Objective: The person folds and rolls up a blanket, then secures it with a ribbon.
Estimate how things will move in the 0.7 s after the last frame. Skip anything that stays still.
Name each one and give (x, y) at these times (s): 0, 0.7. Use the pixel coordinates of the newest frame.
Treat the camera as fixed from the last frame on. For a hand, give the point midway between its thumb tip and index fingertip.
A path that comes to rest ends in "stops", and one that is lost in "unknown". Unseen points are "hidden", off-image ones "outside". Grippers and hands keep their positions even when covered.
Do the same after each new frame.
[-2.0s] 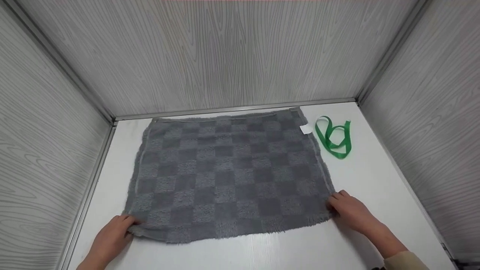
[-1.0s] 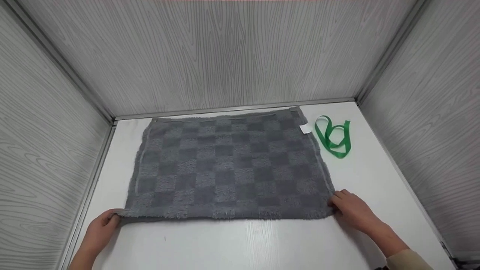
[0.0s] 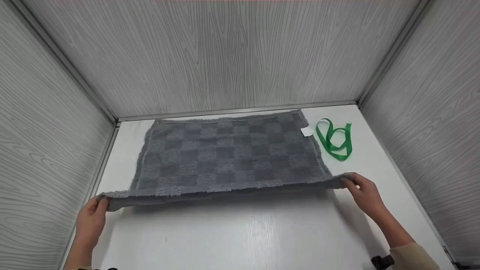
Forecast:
gray checkered blanket: (227, 164) (226, 175)
left hand: (105, 191) (90, 189)
right hand: (338, 175) (350, 171)

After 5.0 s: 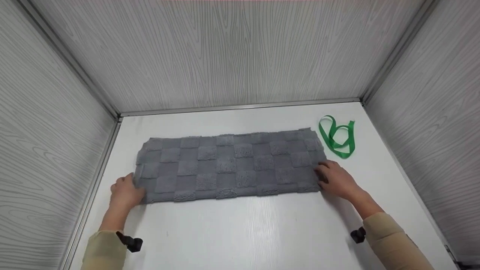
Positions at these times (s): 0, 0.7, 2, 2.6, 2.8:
left hand: (135, 179) (177, 177) (176, 152) (201, 155) (228, 166)
right hand: (314, 171) (313, 172) (306, 182) (318, 158) (319, 149)

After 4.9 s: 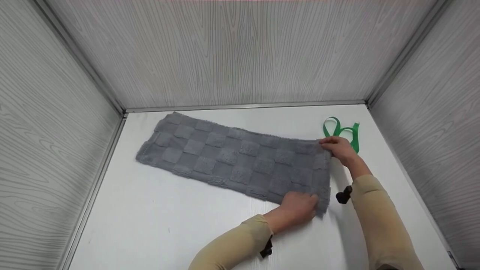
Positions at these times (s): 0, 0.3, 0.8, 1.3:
left hand: (307, 202) (294, 188) (276, 158) (274, 171)

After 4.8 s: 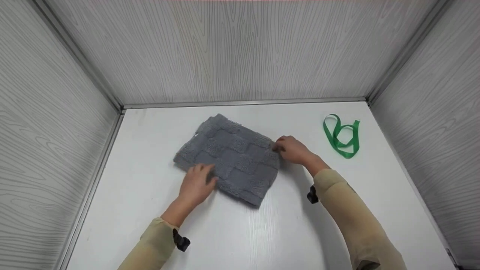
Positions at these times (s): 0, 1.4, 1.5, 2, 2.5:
gray checkered blanket: (229, 159) (248, 157) (251, 157) (258, 161) (258, 161)
left hand: (212, 167) (230, 162) (231, 161) (233, 163) (235, 174)
right hand: (273, 145) (285, 173) (288, 176) (292, 181) (291, 184)

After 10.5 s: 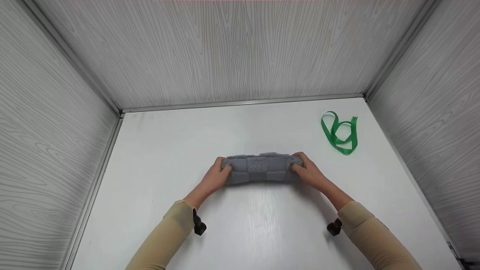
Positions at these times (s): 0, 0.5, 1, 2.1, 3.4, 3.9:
gray checkered blanket: (260, 169) (260, 170) (261, 170) (261, 172) (263, 175) (265, 179)
left hand: (226, 159) (226, 159) (248, 163) (247, 171) (243, 183) (258, 194)
right hand: (288, 158) (287, 153) (285, 156) (273, 171) (279, 150) (267, 145)

